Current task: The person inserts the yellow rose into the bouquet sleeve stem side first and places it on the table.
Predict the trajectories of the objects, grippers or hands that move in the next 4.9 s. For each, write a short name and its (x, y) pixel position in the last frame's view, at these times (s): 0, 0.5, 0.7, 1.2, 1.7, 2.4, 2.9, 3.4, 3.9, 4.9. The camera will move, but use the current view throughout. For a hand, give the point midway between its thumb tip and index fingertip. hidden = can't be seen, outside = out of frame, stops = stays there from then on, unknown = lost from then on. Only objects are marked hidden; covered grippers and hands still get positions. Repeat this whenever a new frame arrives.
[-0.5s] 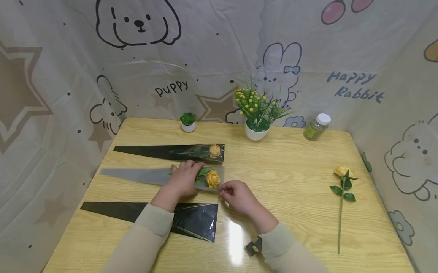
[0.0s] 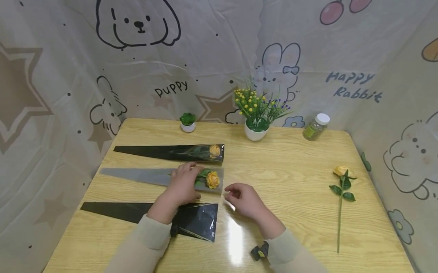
yellow rose with stem: (341, 199) (341, 199) (341, 199) (341, 199) (341, 199) (341, 199) (341, 199) (341, 199) (341, 197) (318, 176)
black bouquet sleeve: (171, 218) (171, 218) (160, 217) (158, 215) (160, 227) (163, 216) (163, 210) stops
left hand: (203, 180) (211, 221) (211, 222) (213, 216) (219, 209) (213, 206) (211, 208) (212, 204) (213, 201) (214, 200)
right hand: (224, 192) (231, 199) (230, 203) (220, 213) (220, 212) (220, 214) (221, 213) (306, 176) (342, 187) (308, 169)

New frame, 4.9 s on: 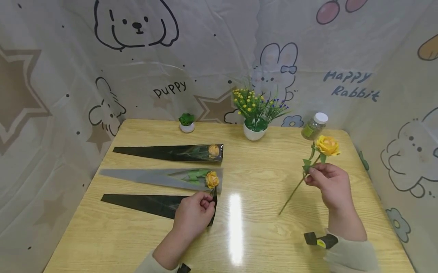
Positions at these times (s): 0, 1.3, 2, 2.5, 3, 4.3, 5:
yellow rose with stem: (309, 171) (242, 185) (231, 196) (233, 200) (231, 198) (224, 200) (226, 203)
black bouquet sleeve: (163, 206) (164, 206) (162, 227) (168, 207) (167, 206) (169, 206) (172, 205)
left hand: (213, 200) (214, 197) (216, 198) (218, 194) (216, 192) (219, 193) (225, 197)
right hand: (307, 168) (246, 178) (231, 194) (231, 197) (246, 187) (228, 199) (225, 203)

